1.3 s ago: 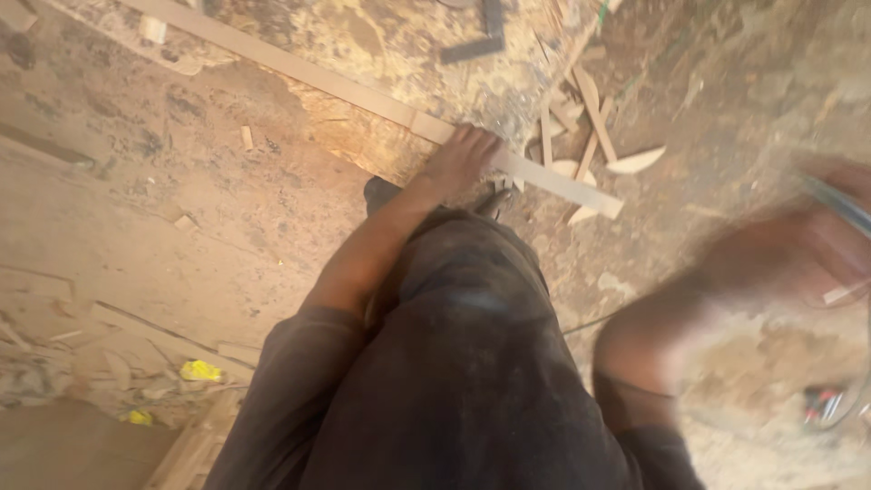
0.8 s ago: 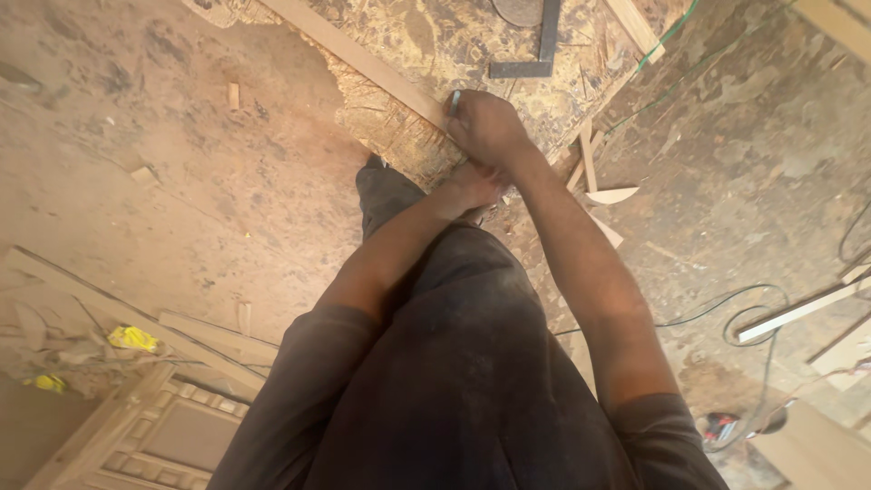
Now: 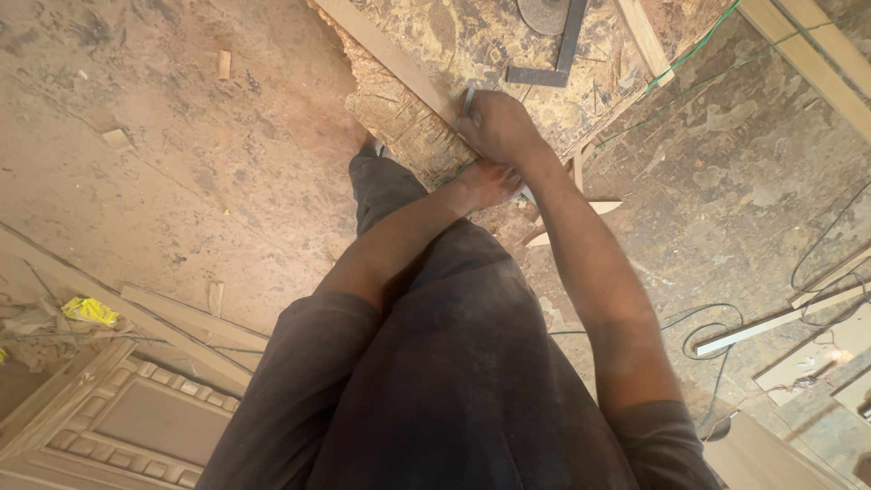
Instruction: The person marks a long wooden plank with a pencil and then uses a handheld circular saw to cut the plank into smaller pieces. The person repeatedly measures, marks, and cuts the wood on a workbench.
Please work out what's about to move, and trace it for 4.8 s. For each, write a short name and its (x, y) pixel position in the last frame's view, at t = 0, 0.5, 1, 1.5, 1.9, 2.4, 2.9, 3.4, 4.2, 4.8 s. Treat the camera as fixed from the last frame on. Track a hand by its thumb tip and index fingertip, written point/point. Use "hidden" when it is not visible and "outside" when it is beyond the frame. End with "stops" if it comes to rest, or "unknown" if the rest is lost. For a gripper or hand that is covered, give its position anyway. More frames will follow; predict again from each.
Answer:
long wooden plank: (395, 61) (390, 59) (391, 66) (319, 13) (341, 39) (437, 127) (458, 147) stops
short wooden template strip: (514, 181) (516, 179) (511, 176) (395, 78) (439, 126) (430, 122) stops
green pencil: (468, 98) (480, 93) (592, 225) (575, 238) (628, 277) (527, 217) (522, 215) stops
left hand: (521, 182)/(535, 163) (511, 182)/(525, 164) (482, 176)/(507, 156) (362, 77)/(377, 48) (407, 117)/(432, 98) (389, 106)/(411, 84) (428, 136)/(451, 123) stops
right hand: (466, 119)/(466, 113) (471, 112)/(471, 106) (589, 206)/(589, 198) (553, 238)/(573, 226) (604, 272)/(633, 263) (509, 207)/(535, 187) (505, 206)/(526, 187) stops

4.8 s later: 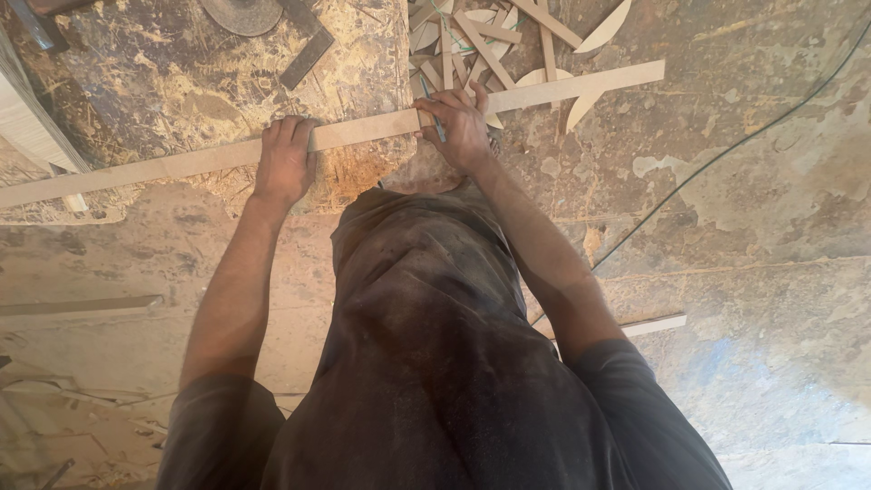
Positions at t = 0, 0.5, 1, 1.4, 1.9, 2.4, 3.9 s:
long wooden plank: (333, 135) (329, 134) (331, 134) (333, 134) (249, 139) (259, 108) (204, 130)
short wooden template strip: (291, 142) (292, 141) (297, 140) (299, 140) (321, 125) (302, 101) (320, 108)
green pencil: (441, 129) (442, 126) (482, 127) (444, 125) (467, 110) (242, 73) (368, 53)
left hand: (310, 155)/(314, 124) (330, 148)/(318, 122) (330, 150)/(319, 121) (331, 148)/(319, 119) (343, 137)/(328, 111) (353, 89)/(348, 62) (357, 110)/(354, 88)
right hand: (420, 136)/(418, 105) (423, 133)/(420, 103) (455, 114)/(447, 101) (433, 120)/(436, 114) (453, 105)/(449, 93) (238, 87)/(234, 81) (347, 53)/(350, 44)

